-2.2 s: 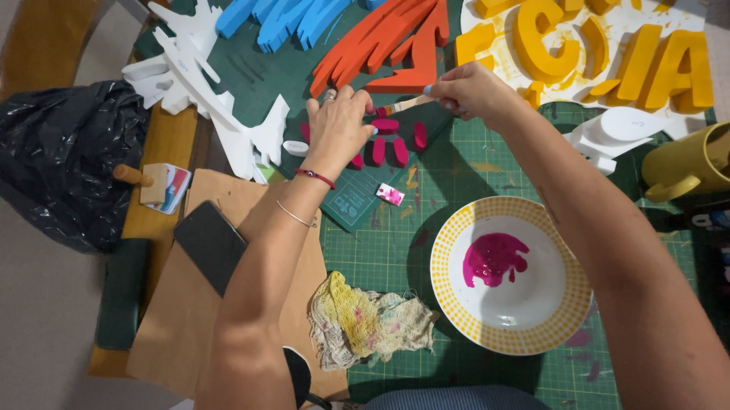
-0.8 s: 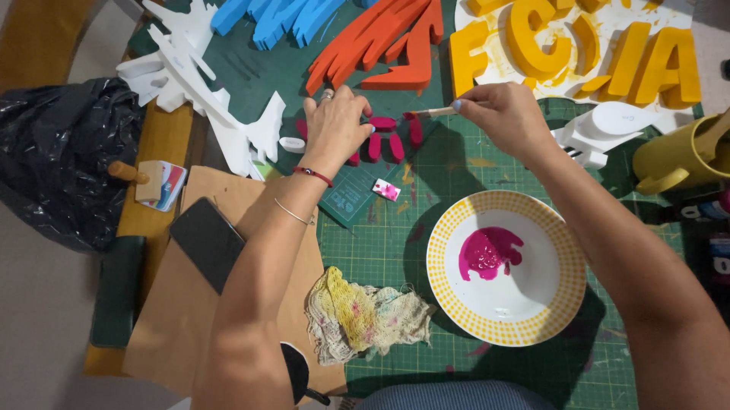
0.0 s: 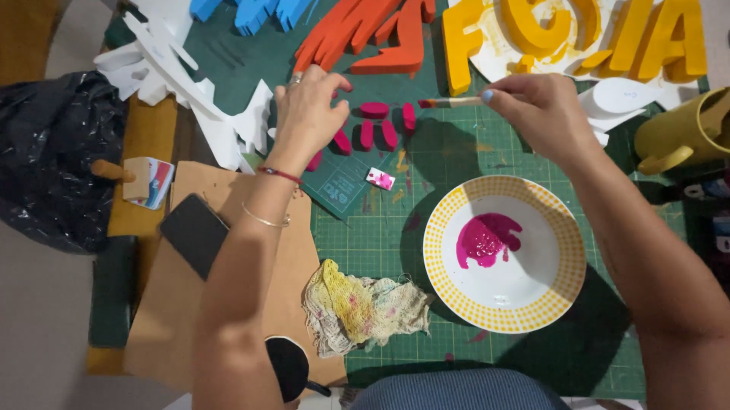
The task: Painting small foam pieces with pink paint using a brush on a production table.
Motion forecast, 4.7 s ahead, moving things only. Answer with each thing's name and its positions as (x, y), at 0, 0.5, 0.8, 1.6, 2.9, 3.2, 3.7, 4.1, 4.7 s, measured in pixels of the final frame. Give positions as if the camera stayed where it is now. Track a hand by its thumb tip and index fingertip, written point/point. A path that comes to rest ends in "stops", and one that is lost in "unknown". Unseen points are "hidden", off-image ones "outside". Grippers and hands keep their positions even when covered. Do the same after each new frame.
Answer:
small wooden-handled paintbrush: (459, 101) (476, 153) (487, 188) (485, 198) (485, 198) (477, 190) (386, 140) (339, 124) (337, 127)
left hand: (343, 102)/(346, 90) (338, 132)/(343, 120) (266, 141)/(274, 128) (277, 135)/(285, 126) (321, 127)/(320, 113) (322, 128)/(321, 110) (304, 130)/(312, 127) (309, 132)/(318, 131) (309, 131)/(318, 133)
right hand: (486, 94)/(482, 95) (510, 149)/(499, 151) (528, 188)/(518, 186) (526, 196)/(514, 194) (526, 197)/(514, 195) (514, 191)/(501, 187) (412, 158)/(404, 149) (362, 138)/(350, 134) (359, 145)/(348, 137)

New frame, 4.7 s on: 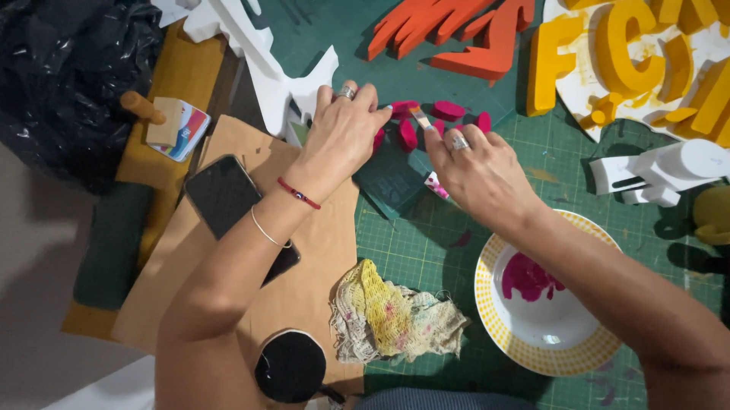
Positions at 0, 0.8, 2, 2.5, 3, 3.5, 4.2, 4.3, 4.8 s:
left hand: (377, 117)/(385, 121) (371, 119)/(385, 123) (367, 124)/(387, 119) (365, 123)/(387, 118) (360, 123)/(383, 119) (361, 116)/(384, 114) stops
right hand: (444, 148)/(433, 136) (436, 144)/(426, 134) (445, 141)/(442, 143) (448, 138)/(445, 146) (430, 135)/(425, 134) (435, 147)/(433, 145) (443, 141)/(441, 142) (444, 144)/(441, 142) (450, 145)/(446, 145)

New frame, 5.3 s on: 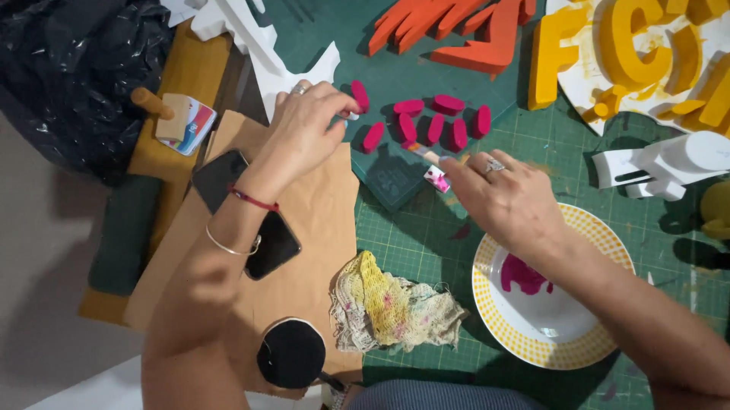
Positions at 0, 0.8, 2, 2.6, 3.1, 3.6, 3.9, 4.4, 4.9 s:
small wooden-handled paintbrush: (430, 156) (396, 144) (403, 130) (401, 131) (397, 139) (399, 147) stops
left hand: (341, 126)/(353, 116) (348, 164)/(357, 161) (346, 165)/(359, 159) (345, 165)/(359, 157) (345, 164)/(360, 155) (344, 166)/(358, 157) (343, 165)/(360, 155) (343, 167)/(361, 155) (347, 169)/(357, 163)
right hand: (455, 166)/(453, 175) (424, 151)/(418, 150) (434, 138)/(416, 126) (437, 140)/(417, 133) (430, 147)/(410, 141) (428, 157)/(409, 149) (428, 155)/(409, 149) (429, 162)/(410, 147) (430, 164)/(414, 147)

